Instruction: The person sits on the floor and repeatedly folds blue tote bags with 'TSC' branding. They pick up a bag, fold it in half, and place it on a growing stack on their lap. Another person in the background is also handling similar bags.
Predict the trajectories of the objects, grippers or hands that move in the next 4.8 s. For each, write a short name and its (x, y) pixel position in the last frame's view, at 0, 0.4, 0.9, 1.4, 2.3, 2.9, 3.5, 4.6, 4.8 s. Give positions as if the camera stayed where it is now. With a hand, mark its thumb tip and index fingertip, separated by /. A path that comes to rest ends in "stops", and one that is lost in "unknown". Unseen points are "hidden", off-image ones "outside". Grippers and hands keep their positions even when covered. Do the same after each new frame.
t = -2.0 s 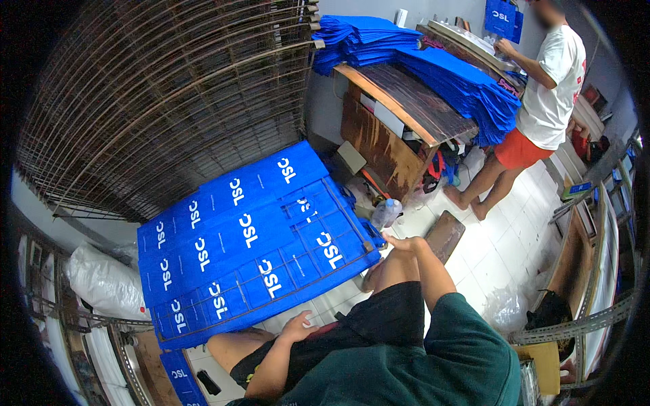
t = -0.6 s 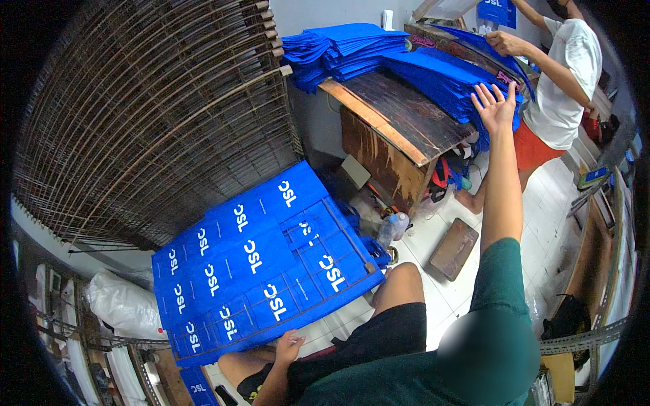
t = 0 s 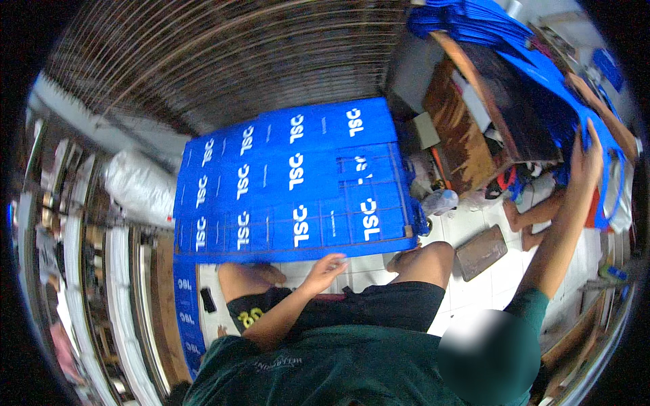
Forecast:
blue tote bag with white logo: (579, 127) (401, 212) (354, 200) (357, 169) stops
left hand: (344, 266)/(344, 258) (298, 240)/(353, 243) (310, 224)/(311, 209) (321, 194)/(313, 181) (321, 193)/(316, 188) (322, 195)/(317, 189) (322, 196)/(312, 187) (345, 306)/(346, 285) (346, 301)/(343, 283)
right hand: (583, 126)/(588, 120) (470, 210)/(473, 181) (425, 186)/(426, 175) (410, 180)/(417, 175) (415, 185)/(419, 181) (416, 185)/(417, 182) (416, 184)/(420, 182) (436, 245)/(443, 241) (434, 244)/(443, 239)

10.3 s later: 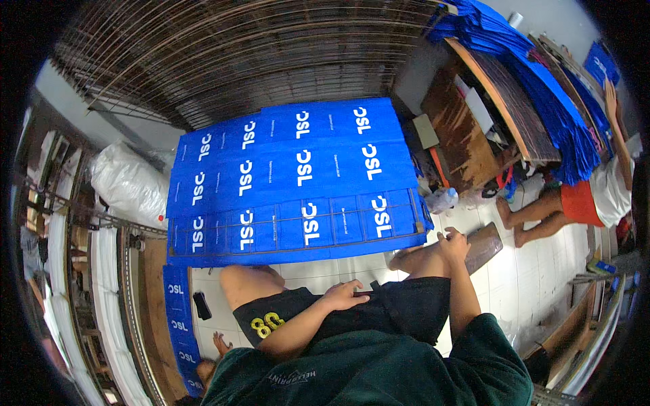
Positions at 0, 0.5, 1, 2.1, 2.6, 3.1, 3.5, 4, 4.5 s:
blue tote bag with white logo: hidden (585, 93) (585, 93) (567, 96) (582, 105) (406, 194) (313, 239) (176, 197) (201, 237)
left hand: (368, 300)/(360, 289) (362, 299)/(355, 288) (349, 294)/(341, 286) (355, 287)/(348, 277) (406, 252)/(401, 239) (371, 170)/(375, 177) (276, 195)/(279, 189) (153, 221)/(156, 215) (195, 263)/(184, 264)
right hand: (441, 234)/(449, 229) (508, 179)/(510, 174) (588, 133)/(577, 134) (574, 128)/(575, 123) (603, 110)/(605, 100) (487, 223)/(483, 206) (386, 228)/(387, 212) (276, 204)/(280, 188) (255, 234)/(254, 228)

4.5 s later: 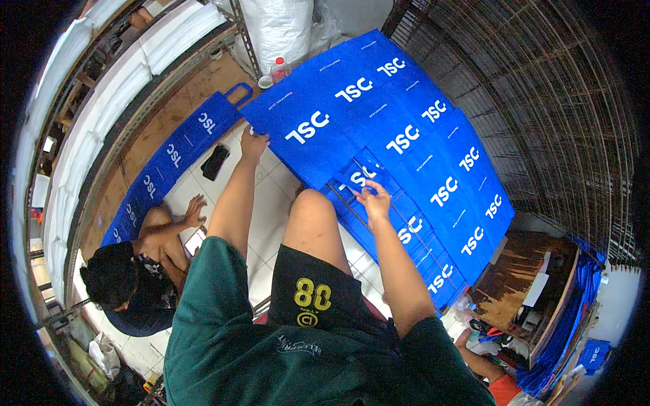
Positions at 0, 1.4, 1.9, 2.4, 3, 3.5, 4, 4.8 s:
left hand: (268, 135)/(253, 123) (263, 133)/(247, 121) (256, 134)/(240, 120) (248, 213)/(241, 185) (394, 333)/(405, 312) (374, 314)/(376, 296) (377, 316)/(379, 297) (374, 306)/(376, 286)
right hand: (362, 188)/(365, 181) (363, 196)/(364, 190) (363, 198)/(366, 194) (406, 266)/(409, 265) (400, 307)/(405, 302) (392, 292)/(398, 286) (392, 293)/(397, 286) (547, 387)/(547, 364)

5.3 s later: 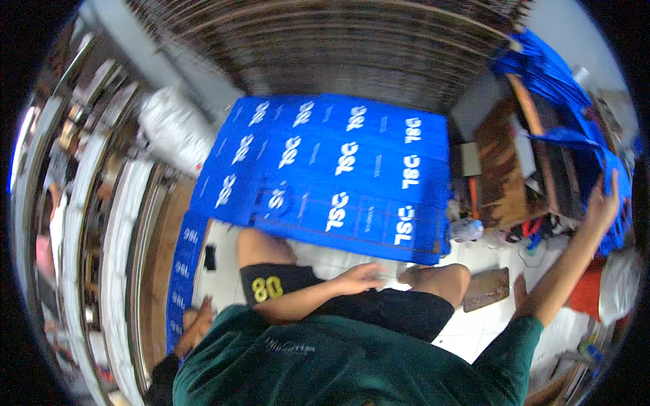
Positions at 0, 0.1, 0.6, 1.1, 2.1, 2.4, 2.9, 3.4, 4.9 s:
blue tote bag with white logo: (589, 154) (579, 171) (301, 225) (249, 201) (266, 197) stops
left hand: (383, 284)/(385, 274) (394, 273)/(404, 271) (324, 254)/(325, 246) (257, 203)/(247, 184) (243, 219)/(236, 213) (242, 219)/(234, 213) (241, 218)/(234, 212) (241, 220)/(234, 213) (199, 259)/(199, 264)
right hand: (602, 178)/(610, 168) (600, 191)/(605, 178) (412, 232)/(428, 202) (383, 165)/(371, 167) (348, 209)/(350, 209) (349, 213)/(351, 213) (353, 221)/(364, 217) (353, 221)/(371, 219) (411, 250)/(412, 249)

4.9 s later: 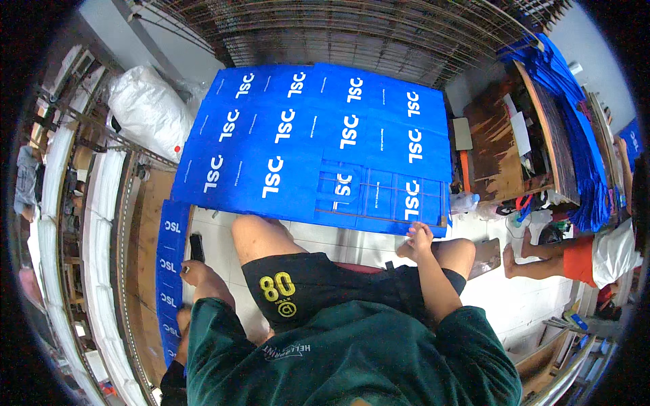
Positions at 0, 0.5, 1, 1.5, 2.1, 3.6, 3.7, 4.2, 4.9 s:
blue tote bag with white logo: hidden hidden hidden (630, 176) (596, 161) (339, 170) (334, 185) stops
left hand: (186, 255)/(187, 260) (211, 225)/(207, 236) (226, 218)/(225, 224) (356, 281)/(355, 260) (362, 275)/(358, 259) (292, 201)/(287, 195) (289, 210)/(282, 203) stops
right hand: (415, 225)/(416, 224) (415, 226)/(415, 224) (427, 216)/(423, 215) (574, 193)/(568, 184) (606, 188)/(599, 182) (390, 205)/(395, 199) (380, 206)/(386, 201) (378, 214)/(386, 205) (387, 210)/(398, 204)

